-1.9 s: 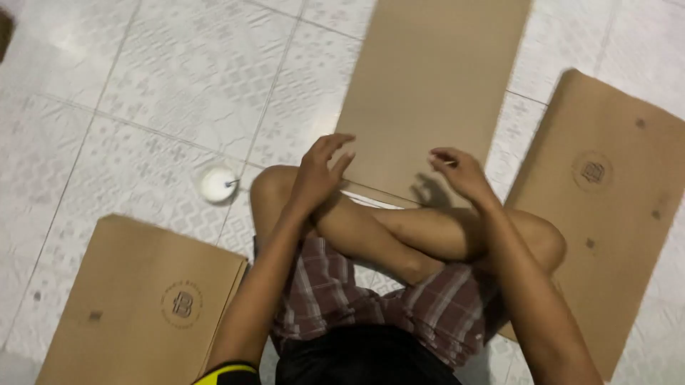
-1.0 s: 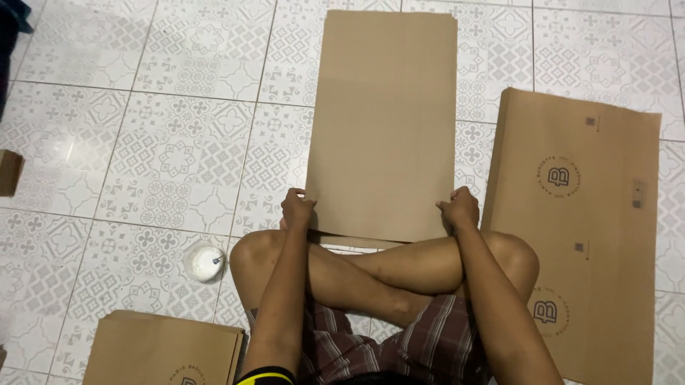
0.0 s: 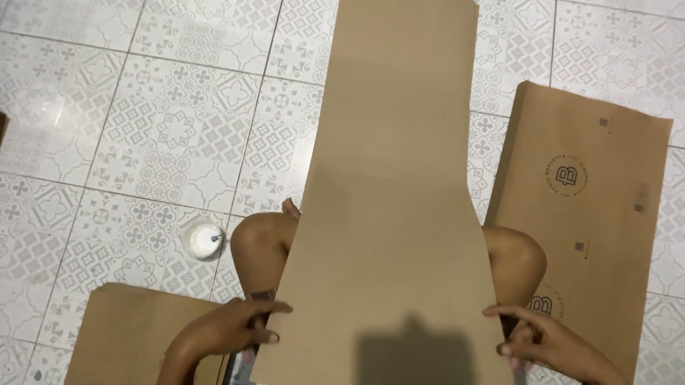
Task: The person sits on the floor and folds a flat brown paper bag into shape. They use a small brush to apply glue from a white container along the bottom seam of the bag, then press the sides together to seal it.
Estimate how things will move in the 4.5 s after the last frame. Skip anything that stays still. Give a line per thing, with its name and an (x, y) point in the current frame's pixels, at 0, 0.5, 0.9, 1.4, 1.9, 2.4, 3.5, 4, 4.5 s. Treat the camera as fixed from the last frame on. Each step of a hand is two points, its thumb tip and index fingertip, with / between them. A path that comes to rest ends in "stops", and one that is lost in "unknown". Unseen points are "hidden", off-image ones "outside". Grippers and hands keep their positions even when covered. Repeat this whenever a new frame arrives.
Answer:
brown paper bag sheet with logo: (391, 192) (388, 191) (389, 185) (396, 198) (394, 263) (391, 288) (366, 283) stops
left hand: (275, 339)/(290, 314) (312, 171)/(305, 159) (325, 162)/(309, 157) (316, 153)/(311, 145) (295, 184)/(303, 170) (313, 195)/(308, 167) (298, 192)/(296, 181) (317, 200)/(306, 185) (310, 203)/(304, 193)
right hand: (498, 350)/(484, 317) (467, 177)/(482, 174) (448, 180)/(462, 173) (489, 180)/(502, 164) (508, 217)/(508, 205) (520, 231)/(526, 210) (395, 238)/(384, 199) (393, 234)/(384, 194) (376, 217)/(370, 196)

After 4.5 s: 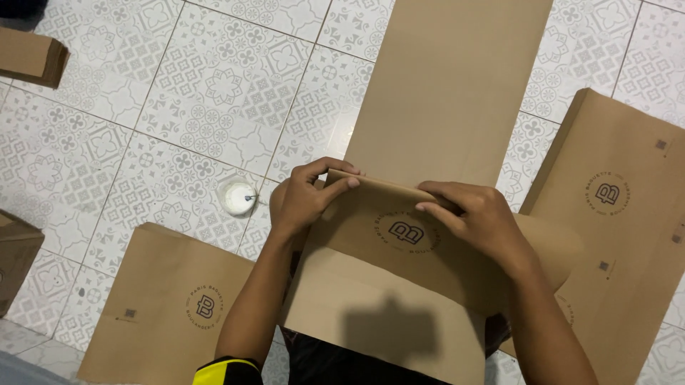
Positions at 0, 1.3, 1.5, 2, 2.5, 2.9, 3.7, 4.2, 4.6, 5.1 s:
brown paper bag sheet with logo: (405, 267) (417, 269) (419, 265) (421, 259) (427, 275) (434, 273) (405, 258) (406, 258) (411, 259) (416, 259)
left hand: (359, 183)/(355, 172) (413, 200)/(414, 193) (413, 199)/(416, 189) (445, 211)/(447, 198) (477, 226)/(478, 211) (475, 225)/(475, 215) (517, 248)/(514, 241) (529, 262)/(532, 250) (547, 269)/(549, 261) (554, 267)/(556, 261)
right hand: (421, 206)/(418, 185) (448, 228)/(450, 197) (459, 232)/(461, 201) (486, 232)/(489, 217) (485, 235)/(488, 219) (523, 253)/(537, 231) (530, 260)/(541, 254) (539, 268)/(543, 259) (544, 269)/(541, 262) (549, 272)/(543, 263)

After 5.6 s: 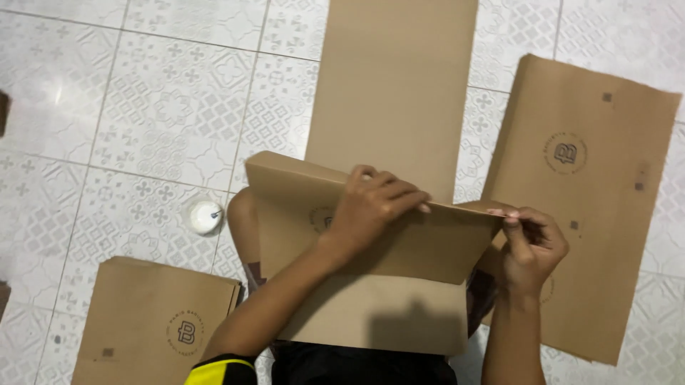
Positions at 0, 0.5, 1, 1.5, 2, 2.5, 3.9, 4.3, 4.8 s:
brown paper bag sheet with logo: (372, 257) (368, 255) (354, 248) (346, 241) (338, 239) (325, 238) (338, 240) (342, 239) (359, 224)
left hand: (424, 214)/(429, 198) (325, 193)/(322, 181) (300, 183)/(296, 167) (271, 173)/(263, 160) (251, 159)/(257, 157) (256, 160)/(258, 160) (254, 157)/(261, 159) (259, 148)/(264, 153) (232, 133)/(239, 139)
right hand: (505, 213)/(513, 217) (516, 197)/(519, 193) (410, 188)/(399, 182) (369, 177)/(365, 164) (326, 171)/(320, 163) (294, 167)/(291, 163) (290, 161)/(291, 156) (293, 160)/(295, 156) (404, 157)/(403, 154)

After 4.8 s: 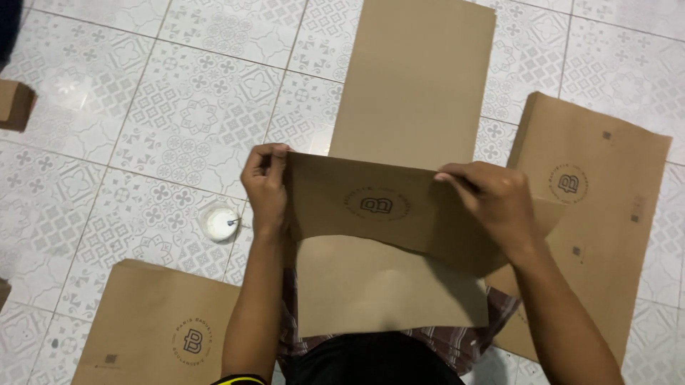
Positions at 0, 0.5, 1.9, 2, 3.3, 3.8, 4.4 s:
brown paper bag sheet with logo: (396, 235) (381, 211) (397, 191) (397, 192) (420, 189) (423, 202) (418, 203)
left hand: (279, 143)/(284, 150) (237, 131)/(236, 133) (315, 232)/(330, 224) (317, 233)/(329, 223) (334, 204)/(334, 174) (335, 214)/(333, 180) (332, 206)/(329, 195)
right hand: (442, 176)/(441, 172) (616, 197)/(613, 194) (491, 256)/(474, 241) (489, 250)/(476, 241) (512, 206)/(513, 199) (382, 220)/(377, 188) (385, 221)/(381, 196)

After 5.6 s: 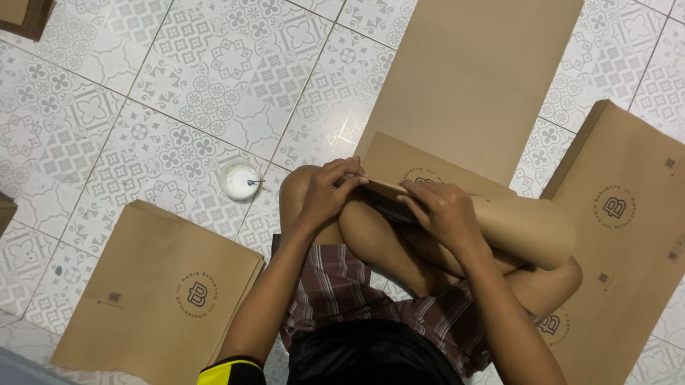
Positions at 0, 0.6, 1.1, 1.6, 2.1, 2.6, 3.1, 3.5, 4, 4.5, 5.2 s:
left hand: (368, 179)/(368, 175) (389, 193)/(388, 185) (405, 197)/(405, 193) (422, 207)/(419, 202) (441, 222)/(442, 208) (456, 229)/(456, 222) (460, 233)/(459, 230) (467, 236)/(467, 232) (488, 252)/(488, 244) (492, 251)/(491, 247) (514, 263)/(516, 258)
right hand: (403, 199)/(403, 186) (410, 210)/(411, 192) (429, 222)/(432, 196) (449, 232)/(455, 204) (460, 239)/(468, 213) (465, 247)/(471, 222) (478, 255)/(487, 230) (486, 258)/(497, 235) (486, 263)/(498, 247) (508, 269)/(521, 250) (511, 273)/(521, 258)

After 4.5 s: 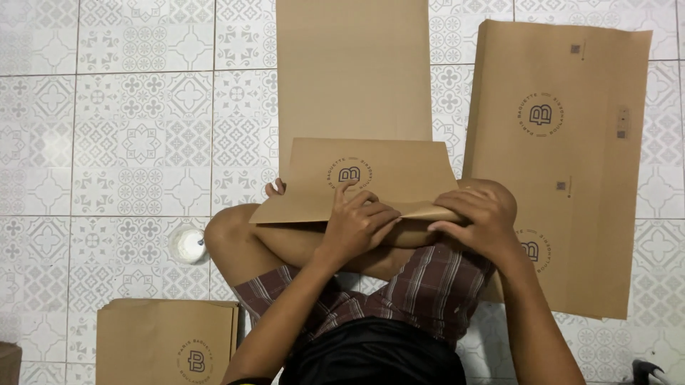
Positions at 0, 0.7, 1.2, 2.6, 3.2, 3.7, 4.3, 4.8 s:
brown paper bag sheet with logo: (362, 180) (367, 180) (366, 181) (365, 185) (343, 102) stops
left hand: (399, 218)/(398, 215) (424, 221)/(424, 214) (428, 226)/(426, 222) (378, 233)/(387, 225) (314, 155)/(326, 132) (352, 173)/(357, 148) (299, 187)/(295, 166) (287, 172)/(283, 155)
right hand: (430, 226)/(433, 203) (434, 229)/(436, 212) (446, 231)/(452, 210) (458, 241)/(461, 240) (431, 153)/(430, 146) (373, 180)/(374, 157) (369, 193)/(374, 164) (372, 185)/(371, 161)

